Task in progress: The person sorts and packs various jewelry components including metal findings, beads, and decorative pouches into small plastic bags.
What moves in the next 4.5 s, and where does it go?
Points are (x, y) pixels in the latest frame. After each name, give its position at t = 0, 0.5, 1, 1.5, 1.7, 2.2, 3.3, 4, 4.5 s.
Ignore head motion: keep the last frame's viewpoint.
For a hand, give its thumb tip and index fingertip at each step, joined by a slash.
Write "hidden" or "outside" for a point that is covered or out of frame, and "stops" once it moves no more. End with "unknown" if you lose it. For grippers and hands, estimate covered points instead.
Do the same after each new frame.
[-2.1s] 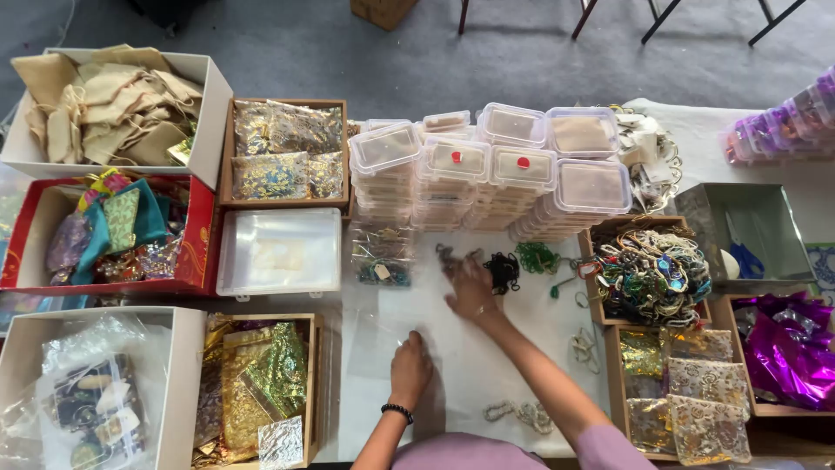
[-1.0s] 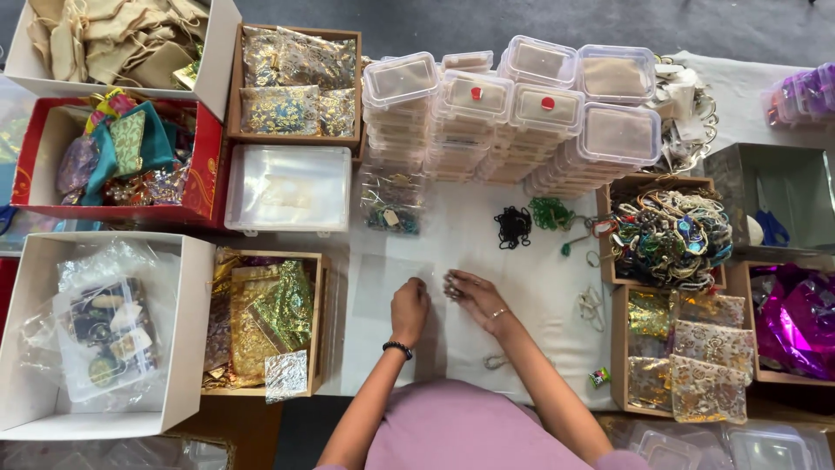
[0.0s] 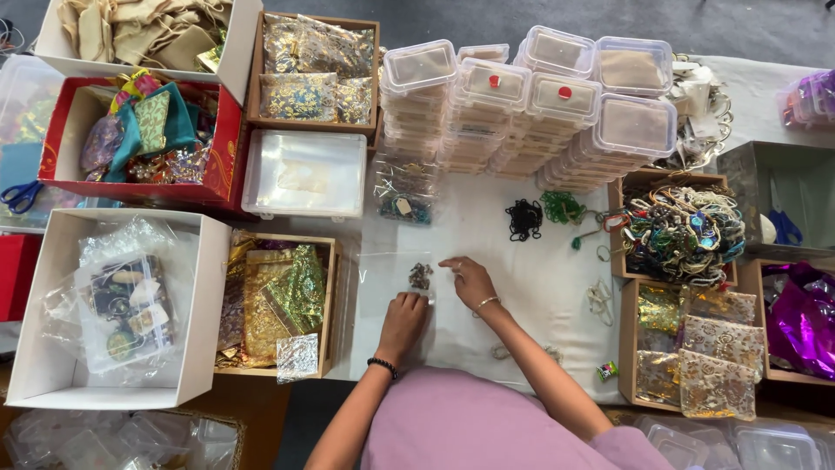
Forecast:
brown bead strand: (420, 275) (430, 279) (459, 265) (434, 245) (464, 230) (461, 240) stops
small clear plastic bag: (397, 281) (407, 277) (425, 266) (447, 230) (480, 251) (473, 256) (454, 261) stops
thin cream bead strand: (600, 302) (600, 302) (600, 302) (597, 307) (595, 309) (555, 293) (482, 302) (480, 308) (485, 300)
left hand: (423, 313)/(425, 301) (395, 277)/(398, 274) (439, 284)/(438, 265) (431, 244)/(432, 234) (453, 248)/(465, 242) (501, 305)/(495, 288) (459, 298)/(460, 293) stops
right hand: (461, 278)/(440, 264) (444, 274)/(442, 268) (447, 251)/(447, 243) (583, 307)/(592, 272) (590, 321)/(587, 300) (568, 283)/(557, 268) (494, 281)/(469, 282) (494, 289)/(470, 295) (502, 283)/(481, 283)

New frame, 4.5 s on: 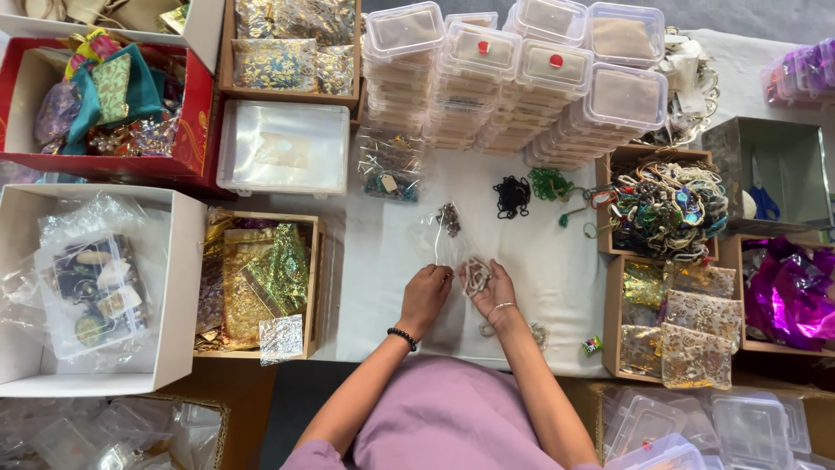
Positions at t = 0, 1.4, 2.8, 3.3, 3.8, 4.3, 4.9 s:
brown bead strand: (449, 219) (430, 224) (438, 224) (443, 226) (443, 246) (448, 251) (449, 254)
small clear plastic bag: (444, 239) (427, 239) (424, 227) (427, 218) (432, 238) stops
thin cream bead strand: (475, 275) (410, 237) (414, 232) (417, 226) (426, 246) (427, 252) (427, 254)
left hand: (451, 278)/(449, 273) (441, 287)/(439, 283) (412, 259)/(412, 257) (408, 246)/(409, 234) (407, 261)/(413, 251) (407, 260)/(415, 249) (413, 256)/(411, 243)
right hand: (491, 259)/(470, 259) (465, 239)/(435, 238) (465, 232)/(457, 229) (463, 223)/(454, 220) (462, 250)/(460, 224) (468, 245)/(466, 241) (476, 244)/(469, 237)

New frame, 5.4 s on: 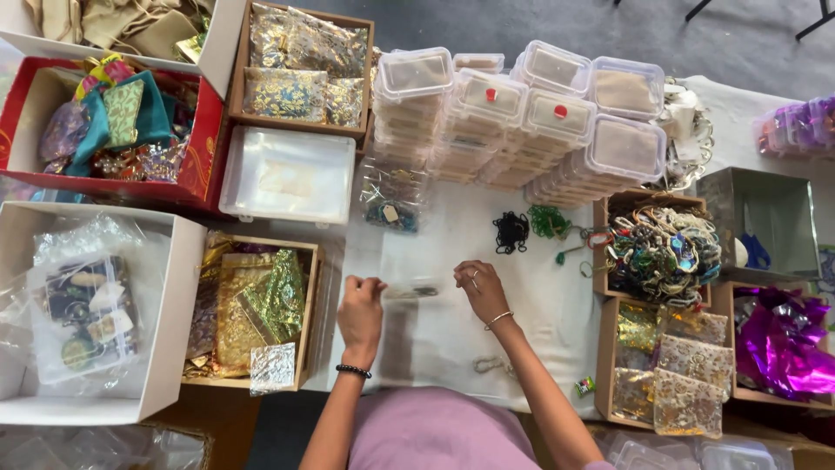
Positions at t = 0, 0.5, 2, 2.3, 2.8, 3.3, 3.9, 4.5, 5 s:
brown bead strand: (424, 291) (398, 263) hidden hidden hidden hidden hidden hidden hidden
small clear plastic bag: (411, 290) (392, 251) (406, 210) stops
thin cream bead strand: (402, 294) (384, 260) hidden hidden hidden hidden hidden hidden hidden
bunch of pale grey-white bead strands: (498, 367) (498, 367) (520, 344) (513, 308) (515, 315) (520, 319) stops
translucent plastic box lid: (288, 175) (288, 175) (288, 175) (288, 175) (288, 175) (288, 175) (287, 158) (266, 136) (290, 163)
left hand: (385, 283)/(381, 282) (364, 238)/(359, 239) (485, 308)/(500, 324) (506, 284)/(521, 287) (446, 285)/(432, 262) (270, 325)/(254, 318) (292, 208)/(288, 190) (303, 161)/(281, 157) (457, 307)/(454, 274)
right hand: (457, 277)/(458, 282) (414, 256)/(414, 251) (531, 349)/(528, 337) (540, 305)/(532, 297) (522, 297)/(511, 287) (526, 301)/(518, 291) (531, 296)/(521, 285) stops

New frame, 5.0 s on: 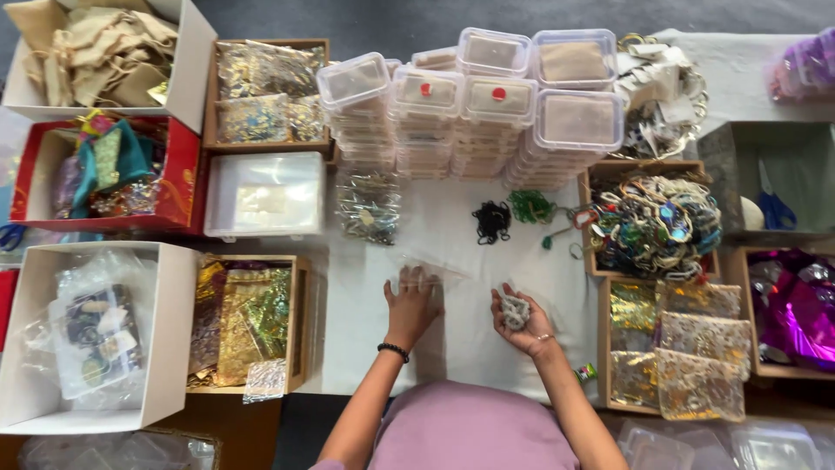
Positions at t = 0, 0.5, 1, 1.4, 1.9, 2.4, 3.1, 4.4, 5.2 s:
bunch of pale grey-white bead strands: (514, 311) (512, 316) (511, 317) (510, 316) (503, 323) (474, 303) (459, 287) (445, 279) (442, 272)
left hand: (440, 310)/(433, 278) (429, 292)/(431, 275) (434, 294)/(436, 290) (445, 291)/(443, 291) (456, 303)/(446, 304) (444, 298)/(442, 279) (443, 291)/(443, 281) (451, 309)/(445, 294) (423, 282)/(424, 279)
right hand: (520, 294)/(507, 285) (518, 297)/(503, 289) (517, 298)/(501, 290) (517, 298)/(498, 289) (509, 299)/(485, 297) (480, 281)/(461, 284) (474, 278)/(465, 279) (476, 306)/(463, 295) (462, 271)/(459, 265)

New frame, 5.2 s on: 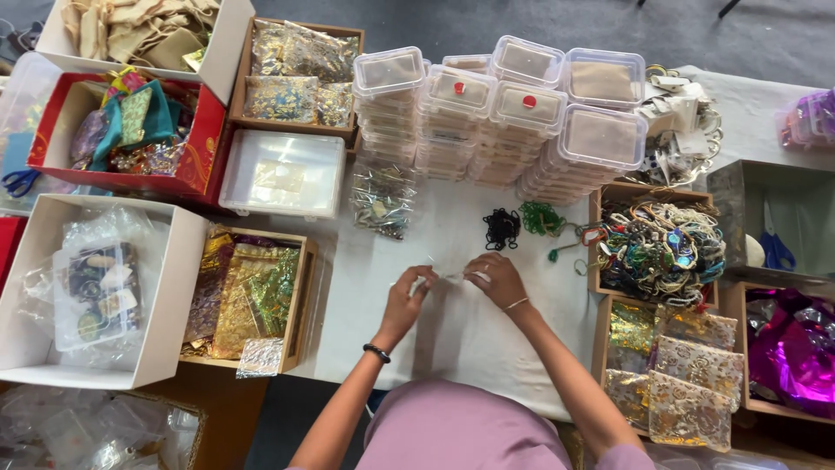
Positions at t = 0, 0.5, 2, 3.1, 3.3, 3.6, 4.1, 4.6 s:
bunch of pale grey-white bead strands: (449, 275) (458, 283) (500, 288) (482, 255) (485, 259) (486, 265) (484, 270) (482, 277)
small clear plastic bag: (446, 273) (453, 283) (520, 280) (481, 274) (482, 281) (483, 284) (485, 274) (484, 276)
left hand: (430, 282)/(431, 279) (446, 316)/(446, 271) (482, 293)/(478, 283) (441, 283)/(450, 283) (441, 293)/(448, 284) (442, 294)/(451, 291) (449, 283)/(452, 281) (466, 287)/(464, 272)
right hand: (468, 276)/(466, 270) (483, 288)/(482, 282) (500, 309)/(496, 285) (506, 287)/(501, 282) (511, 301)/(506, 294) (508, 307)/(504, 301) (513, 289)/(511, 287) (502, 298)/(500, 283)

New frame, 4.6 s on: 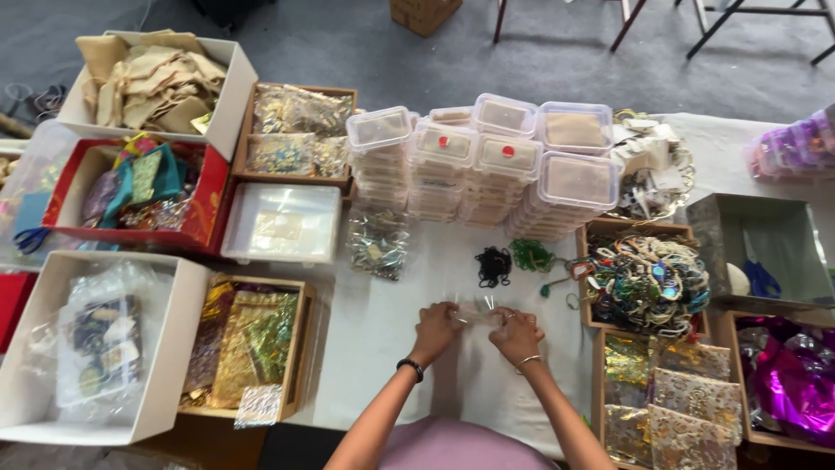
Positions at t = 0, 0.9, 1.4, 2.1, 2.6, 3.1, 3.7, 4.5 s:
bunch of pale grey-white bead strands: (474, 315) (367, 277) stops
small clear plastic bag: (475, 313) (368, 268) stops
small clear plastic bag: hidden hidden hidden hidden (329, 251) (432, 293) (436, 297) (450, 294)
black bead strands: (493, 266) (493, 266) (493, 266) (493, 266) (493, 266) (493, 266) (477, 270) (523, 333)
translucent plastic box lid: (282, 223) (282, 223) (282, 223) (267, 220) (259, 208) (272, 226) stops
left hand: (459, 325)/(456, 310) (319, 305)/(318, 296) (242, 313)/(242, 309) (317, 251)/(296, 240) (311, 257)/(316, 261) (450, 347)/(446, 306) (447, 332)/(446, 317) (452, 327)/(448, 330)
right hand: (495, 334)/(493, 319) (427, 298)/(429, 293) (448, 322)/(445, 321) (448, 321)/(443, 319) (452, 321)/(446, 319) (475, 321)/(467, 316) (481, 283)/(472, 255) (534, 316)/(518, 302)

